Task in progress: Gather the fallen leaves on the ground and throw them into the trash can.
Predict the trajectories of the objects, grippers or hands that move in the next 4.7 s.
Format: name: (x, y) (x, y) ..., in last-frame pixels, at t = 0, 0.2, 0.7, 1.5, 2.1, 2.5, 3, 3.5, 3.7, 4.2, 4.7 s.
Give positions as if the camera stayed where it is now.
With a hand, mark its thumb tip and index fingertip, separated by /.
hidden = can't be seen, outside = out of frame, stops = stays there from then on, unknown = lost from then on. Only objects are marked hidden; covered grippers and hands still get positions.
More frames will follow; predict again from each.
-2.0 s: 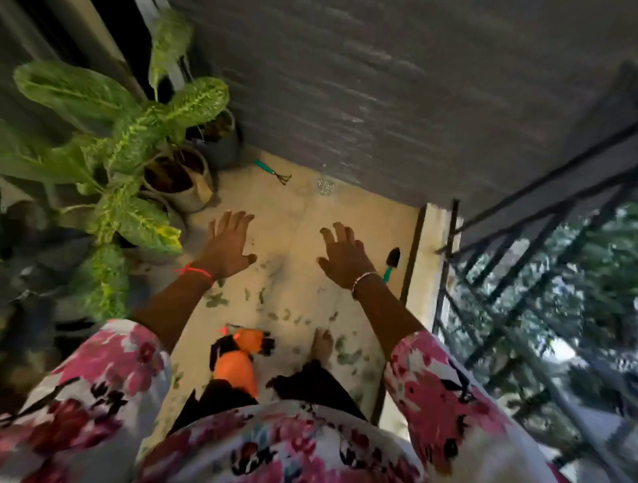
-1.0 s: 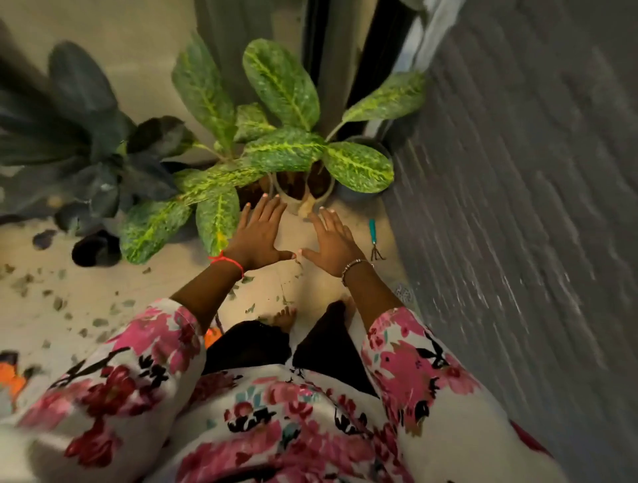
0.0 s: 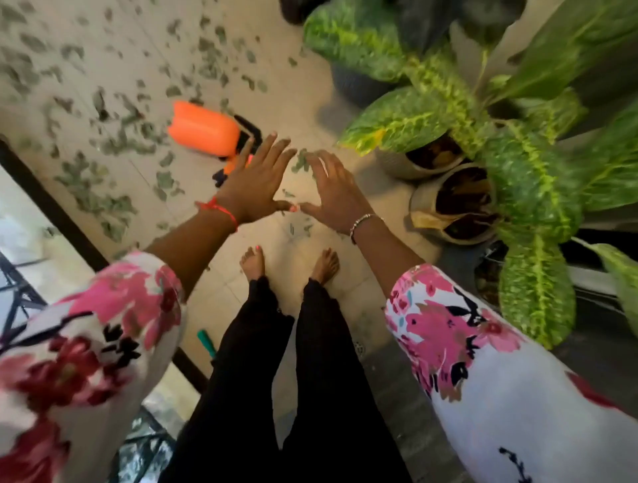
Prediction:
bunch of fallen green leaves: (301, 161) (301, 161) (301, 161) (267, 194) (264, 204) (268, 199) (263, 197) (258, 210) (251, 206) (235, 204) (188, 213)
left hand: (297, 204)/(291, 142) (288, 196)/(283, 150) (298, 181)/(283, 149) (266, 198)/(261, 179) (263, 202)/(259, 186) (266, 194)/(272, 187) (260, 192)/(264, 183) (244, 191)/(252, 185) (242, 192)/(249, 188) (222, 203)/(229, 199) (183, 207)/(192, 196)
right hand: (298, 202)/(311, 149) (288, 194)/(297, 158) (313, 163)/(327, 154) (268, 183)/(266, 175) (266, 195)/(262, 189) (269, 198)/(270, 187) (263, 193)/(264, 184) (253, 227)/(256, 191) (244, 215)/(248, 189) (232, 203)/(230, 200) (187, 217)/(180, 206)

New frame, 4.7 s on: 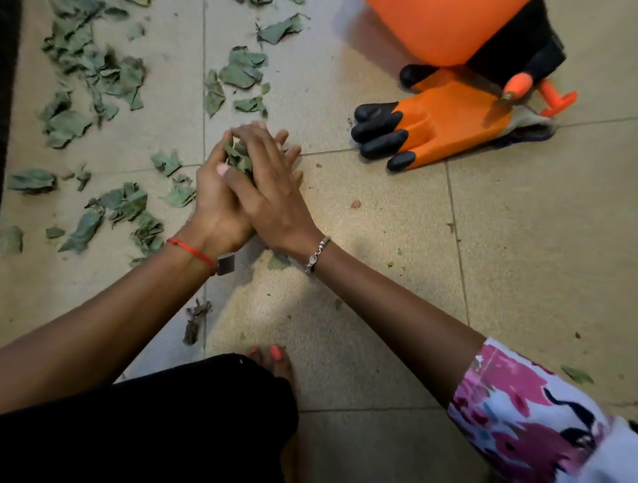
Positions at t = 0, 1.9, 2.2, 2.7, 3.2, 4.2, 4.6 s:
bunch of fallen green leaves: (239, 159) (29, 311) (9, 308) (20, 271) (65, 239) outside (33, 254)
left hand: (237, 137)/(278, 130) outside/(4, 280) outside outside (22, 209)/(41, 205) outside/(13, 268) outside/(1, 227)
right hand: (227, 162)/(232, 134) (50, 234)/(47, 195) (1, 255)/outside (40, 202)/(29, 170) (110, 218)/(105, 192) (84, 324)/(60, 290) (116, 171)/(97, 138)

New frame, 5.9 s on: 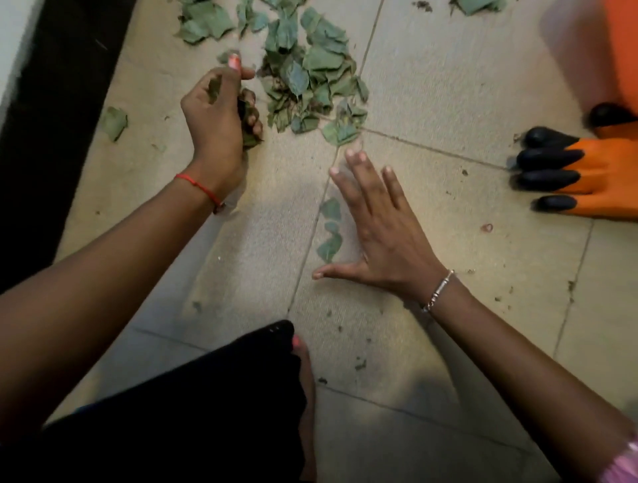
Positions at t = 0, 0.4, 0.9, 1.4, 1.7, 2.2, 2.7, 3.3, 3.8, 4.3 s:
bunch of fallen green leaves: (242, 112) (235, 116) (262, 17) (262, 23) (263, 12) (265, 37) (249, 37) (249, 36) (236, 42) (248, 46)
left hand: (234, 62)/(255, 83) (224, 70)/(244, 87) outside outside outside outside outside (168, 48)/(168, 28) (175, 34)/outside outside
right hand: (311, 266)/(335, 166) (281, 146)/(331, 62) (262, 22)/outside outside outside outside outside outside (237, 8)/outside outside

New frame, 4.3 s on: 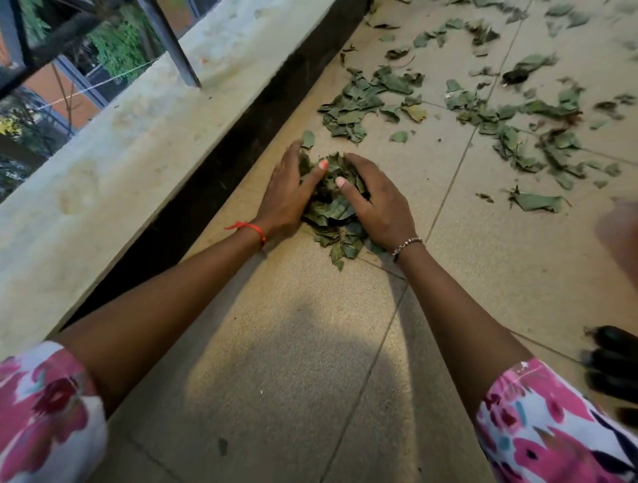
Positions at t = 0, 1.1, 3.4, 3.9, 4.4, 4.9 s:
bunch of fallen green leaves: (333, 204) (334, 191) hidden hidden hidden hidden
left hand: (326, 158)/(303, 138) (324, 177)/(345, 173) unknown
right hand: (340, 177)/(345, 155) (338, 175)/(330, 164) unknown

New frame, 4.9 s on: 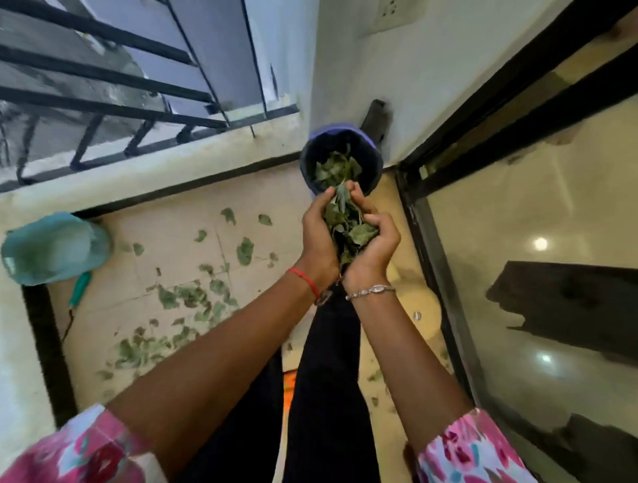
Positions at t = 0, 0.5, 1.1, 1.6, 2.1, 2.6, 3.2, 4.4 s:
bunch of fallen green leaves: (348, 221) (349, 171) (343, 151) hidden hidden hidden hidden hidden
left hand: (343, 188)/(361, 182) (332, 156)/(354, 154) (300, 137)/(315, 142) outside outside outside outside outside
right hand: (358, 214)/(348, 187) (362, 160)/(347, 161) (299, 139)/(306, 145) (0, 235)/(1, 178) outside outside outside outside

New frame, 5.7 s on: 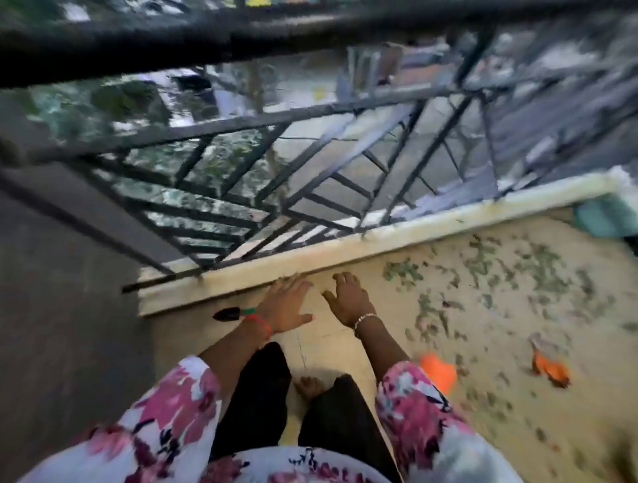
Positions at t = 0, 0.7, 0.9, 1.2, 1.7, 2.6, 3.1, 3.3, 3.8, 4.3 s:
small clump of leaf scraps: hidden hidden hidden hidden (346, 427) (350, 420) (339, 417) (334, 415) (346, 401) hidden
left hand: (315, 312)/(312, 278) (359, 397)/(383, 368) (368, 429)/(393, 403) (341, 432)/(366, 418) (319, 428)/(341, 422) (345, 431)/(362, 424) (340, 399)/(351, 397) (331, 401)/(345, 398) (337, 386)/(348, 385) (330, 362)/(341, 355)
right hand: (323, 290)/(335, 275) (380, 396)/(395, 399) (380, 430)/(394, 433) (349, 439)/(362, 443) (321, 434)/(334, 447) (353, 436)/(361, 447) (349, 407)/(359, 406) (339, 432)/(347, 433) (345, 396)/(353, 417) (343, 365)/(356, 367)

